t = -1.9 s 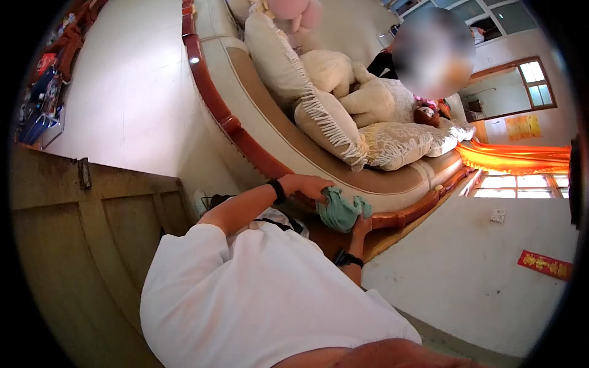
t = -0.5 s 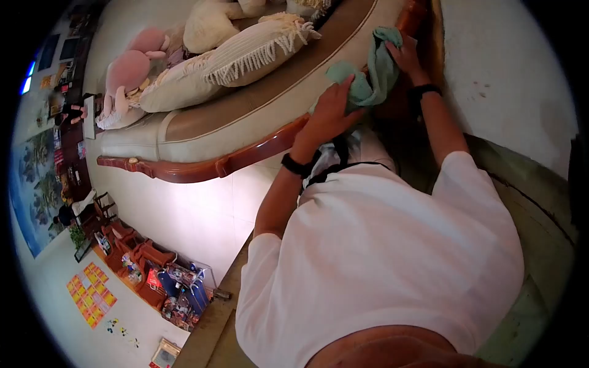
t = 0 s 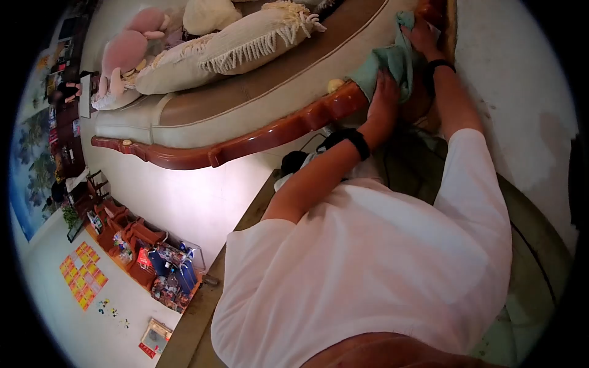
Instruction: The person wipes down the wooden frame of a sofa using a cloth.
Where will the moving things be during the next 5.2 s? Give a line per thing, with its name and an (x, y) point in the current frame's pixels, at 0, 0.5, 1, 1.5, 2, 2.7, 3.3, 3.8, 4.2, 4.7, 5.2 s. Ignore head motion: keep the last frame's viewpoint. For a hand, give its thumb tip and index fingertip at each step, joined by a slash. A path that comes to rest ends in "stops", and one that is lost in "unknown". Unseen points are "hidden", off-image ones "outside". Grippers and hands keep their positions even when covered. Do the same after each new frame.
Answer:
green cloth: (388, 62) (389, 67) (382, 79) (382, 74) (399, 58) (405, 51) (363, 79) (329, 105) (317, 108) (301, 118) (316, 112)
left hand: (389, 101)/(393, 82) (386, 108)/(387, 95) (366, 120)/(370, 111) (372, 116)/(384, 90) (413, 99)/(414, 71) (412, 91)/(412, 69) (353, 120)/(356, 106) (318, 135)/(316, 124) (289, 147)/(285, 136) (286, 149)/(278, 141) (295, 124)/(290, 111)
right hand: (401, 27)/(406, 16) (399, 30)/(406, 27) (403, 67)/(412, 58) (402, 53)/(414, 56) (409, 28)/(420, 35) (422, 45)/(425, 43) (371, 114)/(361, 74) (341, 129)/(334, 99) (319, 126)/(304, 108) (311, 141)/(302, 117) (326, 136)/(316, 110)

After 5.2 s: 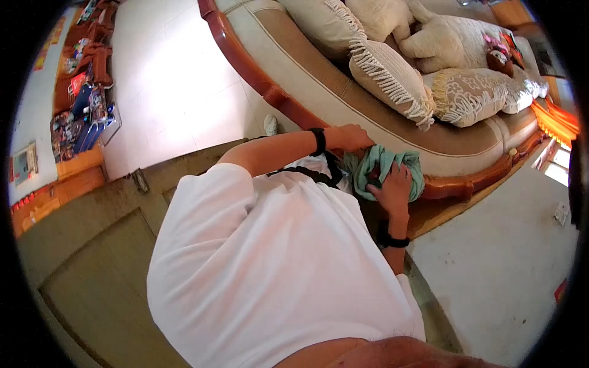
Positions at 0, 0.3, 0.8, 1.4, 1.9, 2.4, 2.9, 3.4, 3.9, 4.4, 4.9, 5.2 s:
green cloth: (383, 167) (344, 152) (282, 94) (279, 91) (301, 107) (279, 86) (250, 61) (227, 26) (233, 32) (246, 47) (238, 35) (262, 66)
left hand: (360, 155)/(366, 145) (315, 126)/(318, 121) (270, 86)/(273, 81) (268, 91)/(276, 77) (299, 95)/(300, 91) (267, 78)/(268, 67) (239, 39)/(240, 37) (224, 9)/(227, 7) (233, 19)/(232, 20) (236, 40)/(236, 40) (224, 33)/(236, 27) (254, 65)/(255, 62)
right hand: (372, 185)/(387, 168) (349, 152)/(364, 148) (268, 113)/(279, 91) (268, 107)/(277, 85) (292, 122)/(309, 100) (272, 111)/(280, 89) (252, 84)/(271, 79) (215, 35)/(235, 35) (223, 42)/(243, 40) (240, 57)/(253, 61) (223, 46)/(236, 42) (243, 79)/(257, 76)

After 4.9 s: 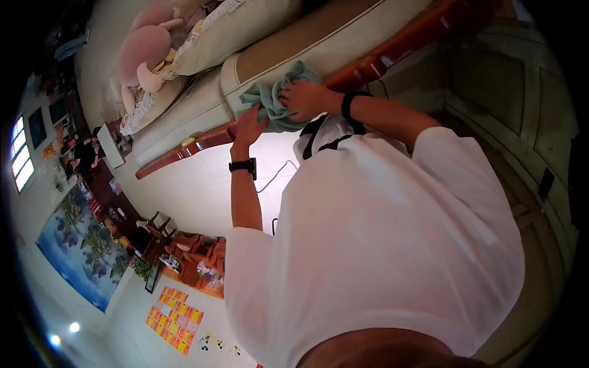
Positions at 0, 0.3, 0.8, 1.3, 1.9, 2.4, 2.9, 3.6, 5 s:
green cloth: (275, 99) (329, 75) (343, 73) (257, 118) (216, 137) (265, 116) (276, 111) (225, 129) (204, 137)
left hand: (266, 116)/(260, 102) (323, 85)/(317, 84) (334, 100)/(321, 74) (238, 130)/(229, 121) (216, 148)/(208, 146) (250, 138)/(233, 128) (248, 136)/(231, 119) (225, 142)/(216, 129) (212, 143)/(206, 133)
right hand: (291, 117)/(287, 102) (347, 99)/(346, 83) (370, 78)/(357, 59) (288, 123)/(271, 104) (235, 138)/(226, 132) (296, 101)/(299, 83) (312, 103)/(317, 81) (236, 139)/(226, 122) (215, 152)/(208, 143)

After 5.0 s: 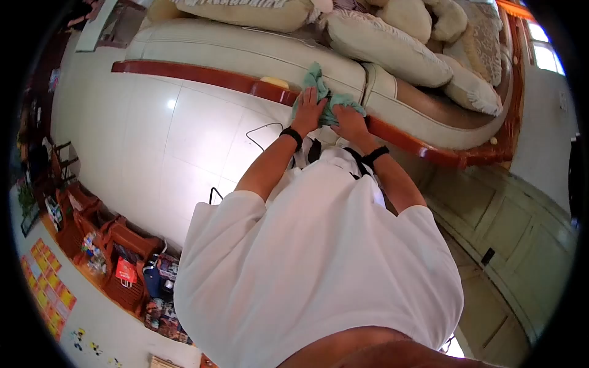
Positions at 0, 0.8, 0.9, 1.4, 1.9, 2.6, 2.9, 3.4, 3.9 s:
green cloth: (326, 100) (344, 111) (364, 116) (436, 151) (436, 153) (415, 149) (445, 160) (469, 163) (459, 158)
left hand: (317, 112)/(324, 99) (338, 140)/(341, 112) (356, 142)/(362, 116) (426, 161)/(441, 148) (418, 162)/(431, 145) (394, 146)/(400, 126) (426, 161)/(433, 142) (458, 172)/(464, 158) (453, 170)/(458, 157)
right hand: (335, 126)/(337, 113) (359, 135)/(355, 128) (378, 139)/(374, 132) (446, 154)/(451, 147) (438, 167)/(440, 164) (433, 176)/(435, 169) (463, 178)/(463, 171) (470, 178)/(475, 162) (461, 170)/(465, 153)

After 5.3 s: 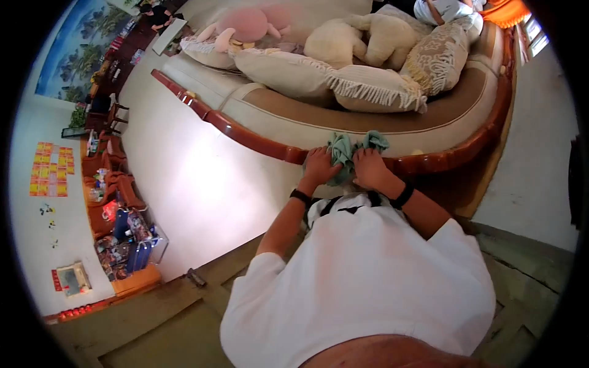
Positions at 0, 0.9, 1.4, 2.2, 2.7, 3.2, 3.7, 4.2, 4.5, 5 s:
green cloth: (345, 153) (327, 157) (331, 157) (272, 146) (327, 157) (326, 159) (359, 160) (300, 141) (292, 142) (248, 143)
left hand: (340, 166)/(332, 153) (325, 174)/(322, 158) (314, 173)/(317, 159) (119, 189)/(94, 160) (138, 191)/(121, 159) (167, 190)/(157, 157) (126, 193)/(124, 163) (101, 203)/(104, 187) (100, 195)/(106, 184) (254, 175)/(255, 166)
right hand: (360, 173)/(361, 154) (341, 172)/(334, 155) (345, 174)/(351, 154) (277, 153)/(286, 139) (358, 160)/(362, 143) (346, 161)/(347, 149) (383, 163)/(383, 151) (309, 159)/(309, 148) (295, 165)/(294, 142) (244, 143)/(263, 139)

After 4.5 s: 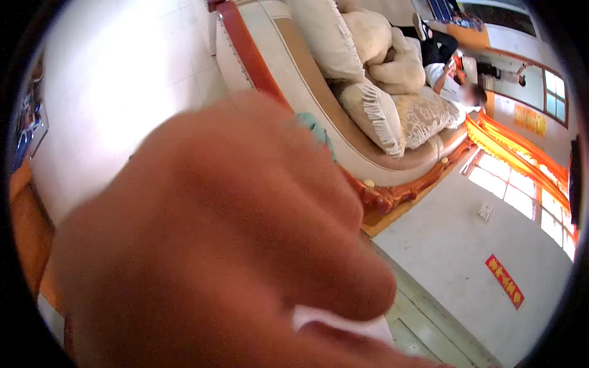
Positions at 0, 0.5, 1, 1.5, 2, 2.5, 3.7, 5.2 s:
green cloth: (314, 129) (263, 90) (266, 79) (311, 131) (302, 122) (294, 93) (261, 40) (254, 57)
left hand: outside/(271, 364) (253, 136)/(251, 119) (271, 110)/(275, 94) (296, 137)/(308, 134) (280, 116)/(288, 108) (264, 61)/(269, 62) (250, 17)/(248, 12) (223, 51)/(249, 41)
right hand: (302, 151)/(317, 131) (264, 91)/(278, 93) (282, 101)/(281, 88) (310, 155)/(316, 145) (311, 155)/(319, 141) (299, 127)/(300, 119) (256, 69)/(269, 73) (252, 90)/(268, 72)

